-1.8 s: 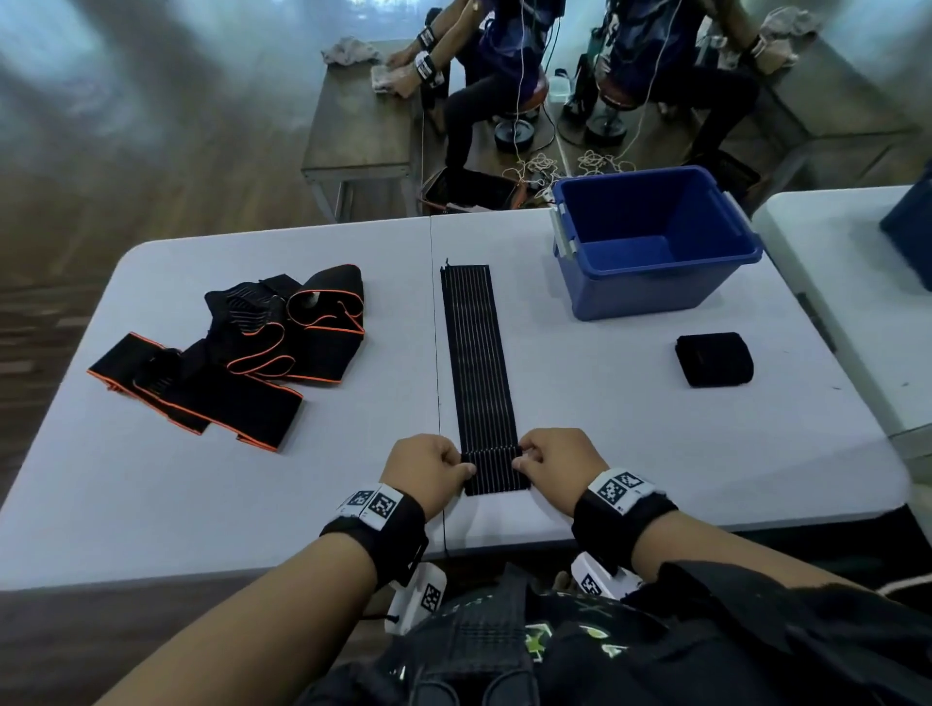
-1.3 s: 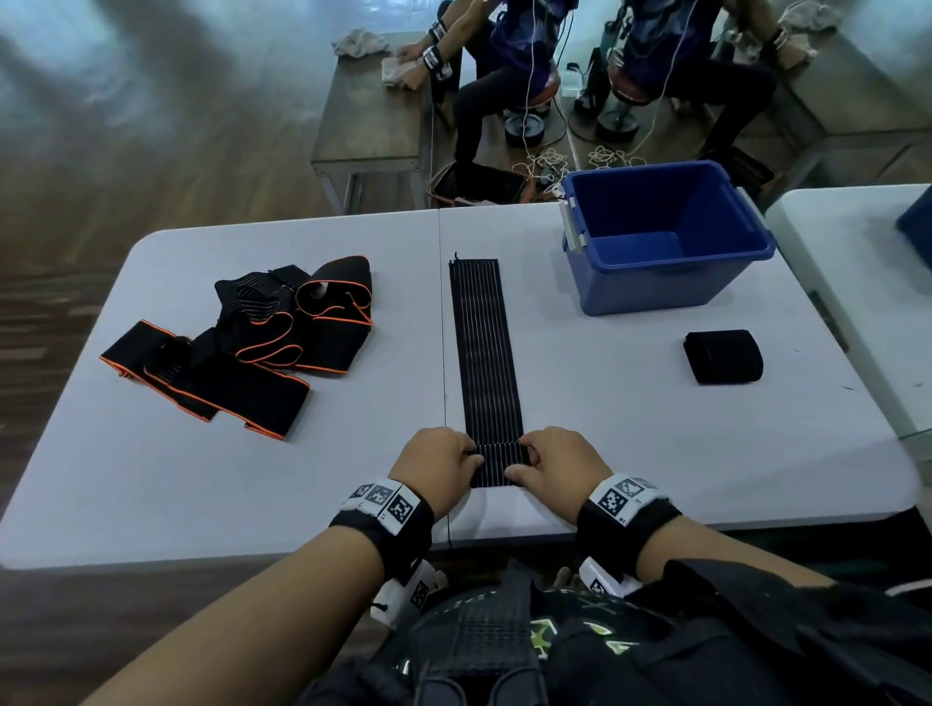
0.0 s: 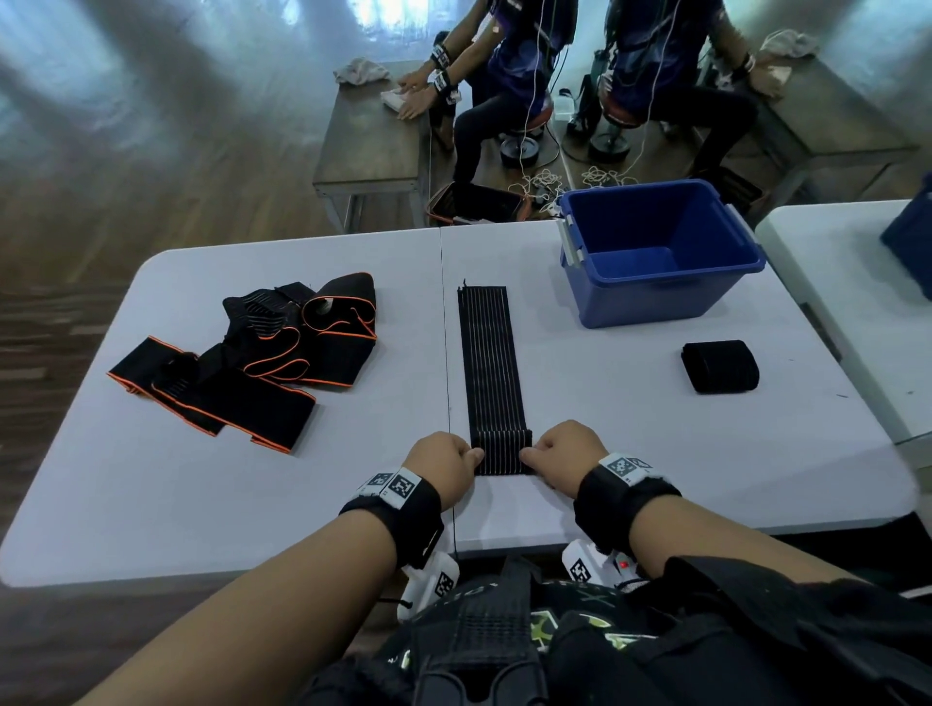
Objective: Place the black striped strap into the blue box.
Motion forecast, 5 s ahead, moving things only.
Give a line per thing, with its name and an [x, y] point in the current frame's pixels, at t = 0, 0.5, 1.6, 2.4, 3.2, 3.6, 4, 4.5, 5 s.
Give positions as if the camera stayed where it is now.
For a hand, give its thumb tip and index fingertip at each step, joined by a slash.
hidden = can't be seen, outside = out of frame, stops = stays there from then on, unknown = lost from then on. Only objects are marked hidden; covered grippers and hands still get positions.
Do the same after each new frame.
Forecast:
black striped strap: [492, 381] [489, 385] [490, 371] [495, 378] [495, 378] [499, 373] [495, 391] [498, 403] [498, 406]
left hand: [477, 447]/[465, 475] [477, 454]/[461, 454] [479, 435]/[468, 455] [485, 434]/[456, 451] [490, 456]/[477, 413] [481, 430]/[478, 425] [483, 423]/[468, 455] [485, 433]/[463, 465] [488, 436]/[481, 423]
right hand: [527, 452]/[549, 469] [524, 452]/[535, 445] [521, 440]/[531, 456] [518, 434]/[536, 454] [508, 444]/[521, 420] [523, 435]/[520, 429] [523, 429]/[534, 452] [521, 437]/[535, 457] [523, 438]/[528, 418]

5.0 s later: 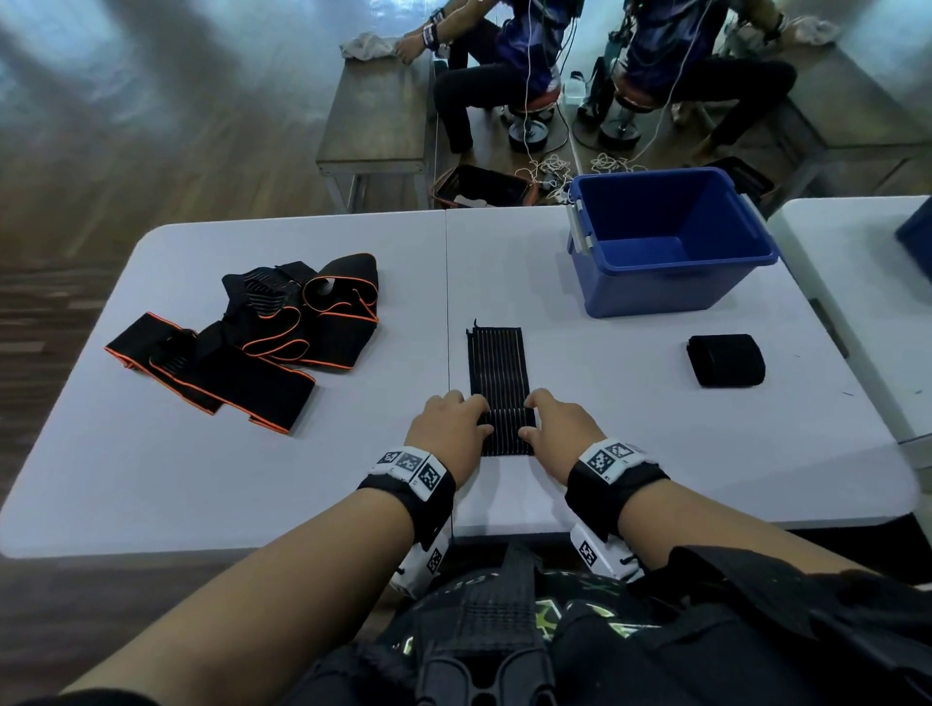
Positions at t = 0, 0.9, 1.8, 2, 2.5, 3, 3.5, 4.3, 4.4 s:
black striped strap: [499, 392] [500, 392] [502, 404] [501, 405] [502, 403] [504, 410] [504, 413] [631, 365] [631, 364]
left hand: [489, 422]/[482, 409] [484, 433]/[490, 422] [482, 418]/[460, 445] [483, 421]/[461, 410] [491, 449]/[477, 396] [485, 405]/[463, 431] [489, 402]/[470, 413] [640, 375]/[635, 365] [640, 377]/[635, 366]
right hand: [524, 425]/[530, 405] [522, 433]/[525, 435] [514, 426]/[532, 447] [518, 424]/[537, 415] [516, 437]/[521, 394] [521, 411]/[545, 430] [524, 407]/[546, 412] [684, 368]/[692, 359] [687, 368]/[693, 358]

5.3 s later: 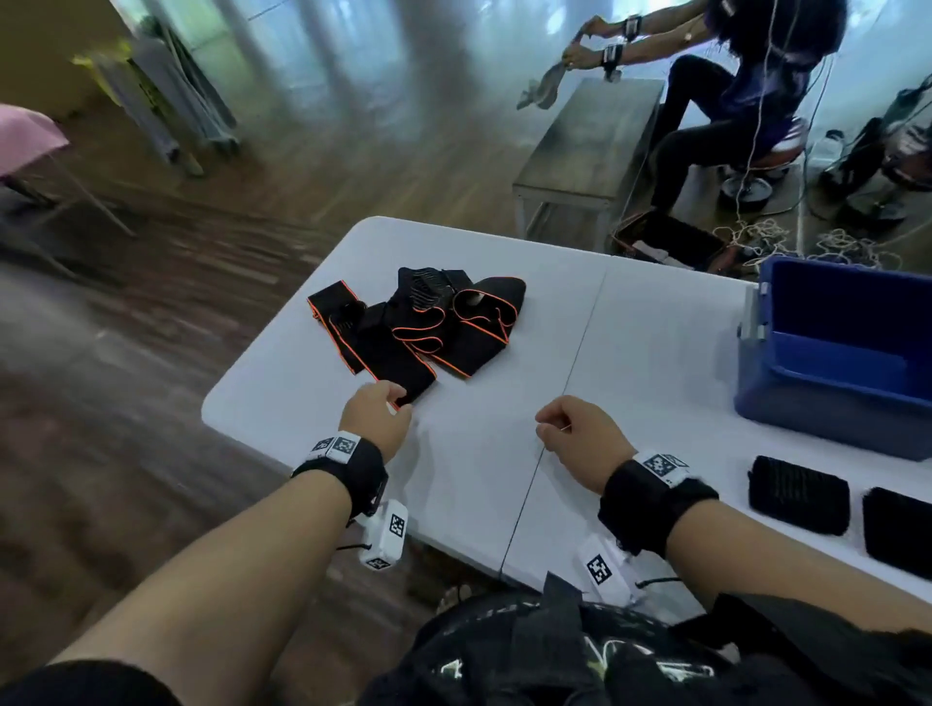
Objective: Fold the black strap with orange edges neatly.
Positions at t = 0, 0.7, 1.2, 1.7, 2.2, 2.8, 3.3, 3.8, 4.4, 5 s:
black strap with orange edges: [390, 361] [401, 379] [414, 429] [427, 429] [430, 434] [425, 433] [422, 428] [420, 439] [435, 426] [468, 280]
black strap with orange edges: [339, 310] [339, 310] [339, 310] [339, 310] [339, 310] [352, 331] [340, 332] [351, 334] [328, 312] [334, 205]
left hand: [407, 406]/[403, 393] [419, 421]/[426, 412] [387, 382]/[388, 378] [387, 374]/[390, 368] [377, 350]/[372, 350] [324, 326]/[320, 333] [305, 318]/[291, 322] [326, 319]/[320, 340] [285, 250]/[281, 233] [324, 34]/[318, 60]
right hand: [541, 426]/[539, 424] [466, 418]/[463, 418] [458, 431]/[451, 423] [451, 411]/[447, 398] [433, 376]/[431, 382] [431, 377]/[436, 398] [415, 371]/[427, 388] [436, 406]/[441, 420] [451, 355]/[449, 359] [476, 161]/[463, 188]

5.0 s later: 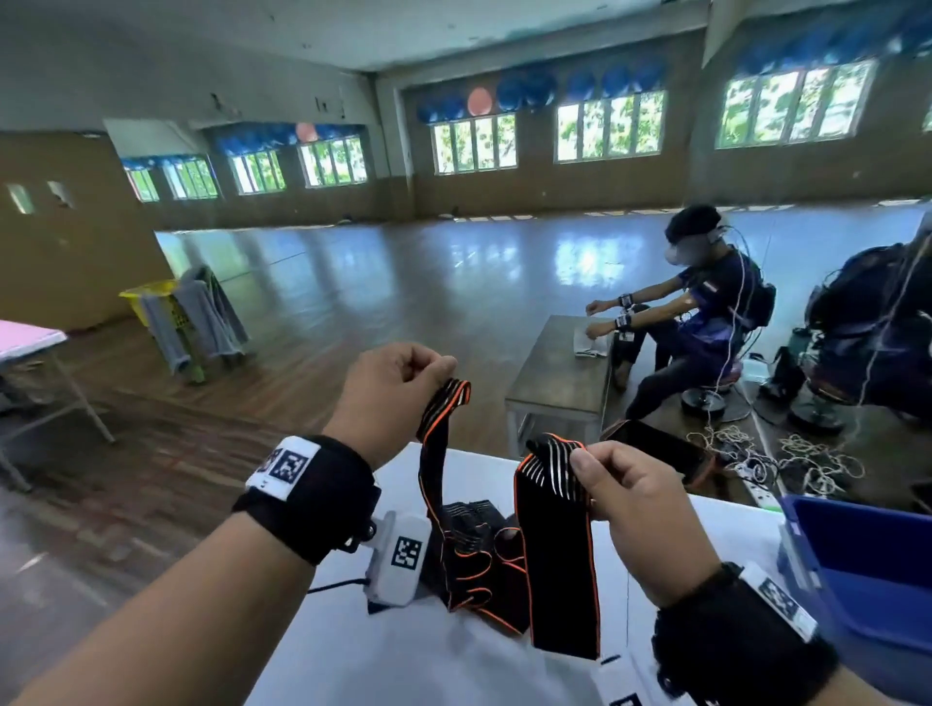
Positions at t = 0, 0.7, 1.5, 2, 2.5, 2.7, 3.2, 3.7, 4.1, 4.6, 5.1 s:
black strap with orange edges: [559, 550] [754, 578] [834, 632] [800, 585] [783, 615] [800, 601] [794, 624] [758, 584] [706, 652] outside outside
black strap with orange edges: [434, 480] [721, 525] [822, 609] [790, 581] hidden hidden hidden hidden hidden hidden hidden
left hand: [449, 362]/[444, 380] [712, 352]/[684, 420] [858, 471]/[865, 463] [771, 482]/[799, 420] [739, 456]/[773, 453] [751, 463]/[778, 454] [796, 551]/[793, 496] [745, 537]/[740, 466] [679, 528]/[673, 476] [641, 624]/[651, 591] [637, 601]/[645, 578]
right hand: [574, 456]/[566, 479] [776, 492]/[770, 491] [857, 494]/[859, 482] [826, 477]/[826, 446] [835, 502]/[860, 475] [842, 507]/[857, 498] [827, 492]/[859, 482] [791, 567]/[802, 555] outside/[715, 701] outside outside

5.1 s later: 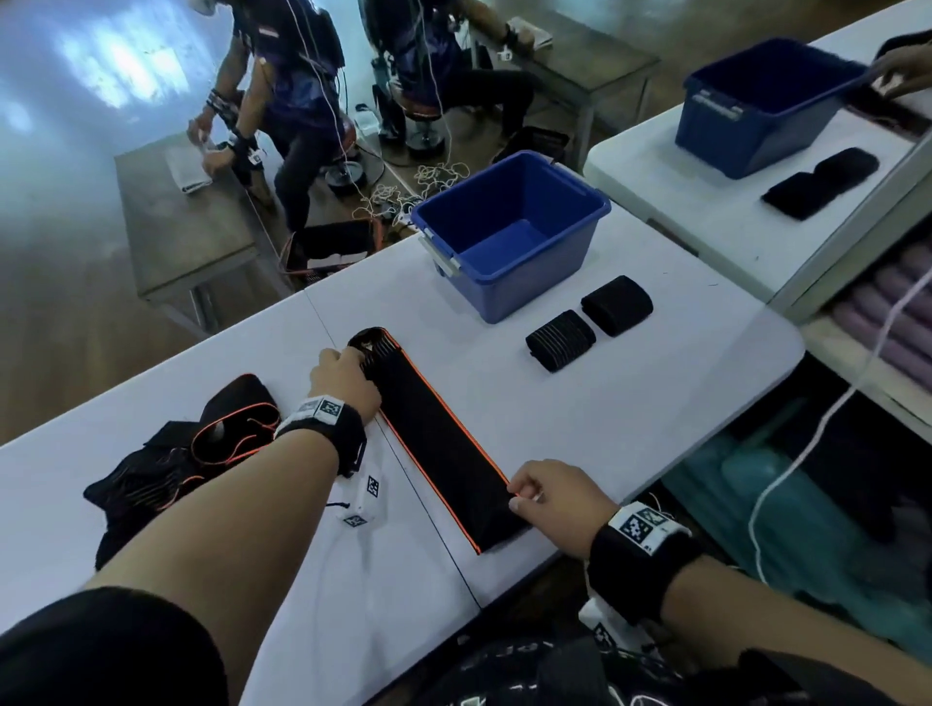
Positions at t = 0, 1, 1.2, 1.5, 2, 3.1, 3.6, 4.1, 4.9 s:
left hand: [364, 385]/[360, 361] [458, 547]/[459, 524] [461, 537]/[458, 529] [448, 518]/[446, 568] [448, 508]/[448, 553] [451, 524]/[444, 518] [495, 551]/[453, 521] [447, 503]/[440, 500] [445, 496]/[432, 512]
right hand: [512, 500]/[511, 494] [516, 526]/[498, 494] [505, 514]/[502, 510] [491, 495]/[531, 505] [485, 488]/[526, 501] [482, 491]/[476, 493] [493, 519]/[463, 485] [474, 485]/[474, 476] [481, 478]/[490, 461]

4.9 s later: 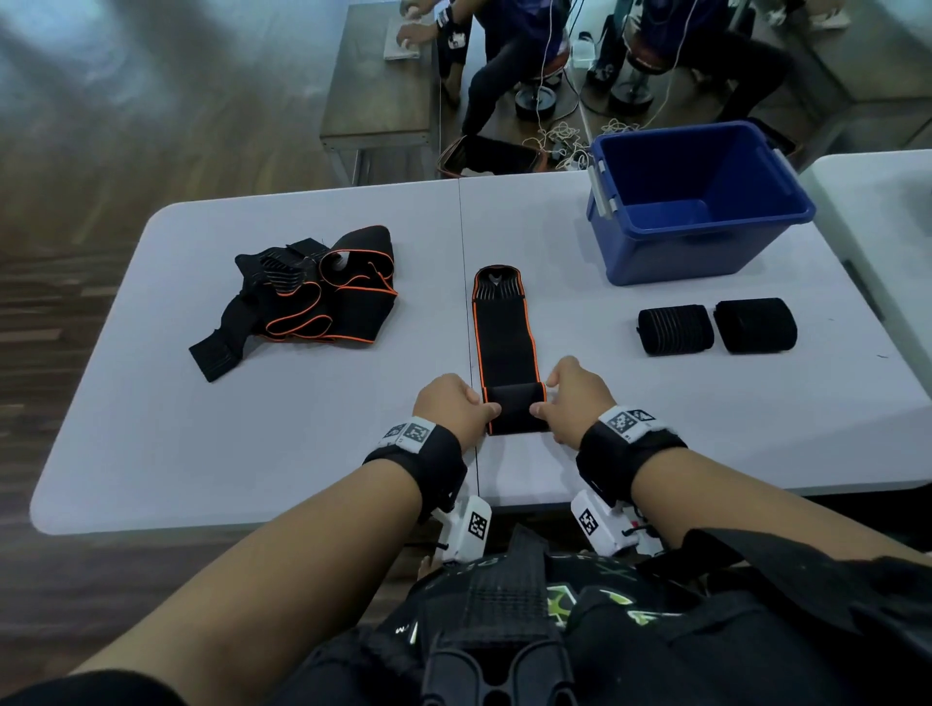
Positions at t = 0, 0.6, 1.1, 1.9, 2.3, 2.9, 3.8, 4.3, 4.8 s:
black strap with orange edges: [505, 351] [506, 349] [510, 354] [516, 372] [514, 369] [522, 381] [574, 344] [613, 334] [598, 328]
left hand: [497, 402]/[480, 407] [477, 416]/[491, 385] [492, 396]/[492, 405] [497, 399]/[483, 392] [482, 408]/[495, 383] [494, 382]/[488, 411] [551, 354]/[542, 341] [572, 351]/[577, 341] [310, 328]/[307, 321]
right hand: [535, 404]/[550, 396] [528, 425]/[530, 377] [533, 391]/[542, 401] [536, 397]/[560, 387] [526, 399]/[538, 381] [538, 378]/[559, 411] [611, 367]/[596, 360] [645, 345]/[640, 332] [474, 344]/[470, 340]

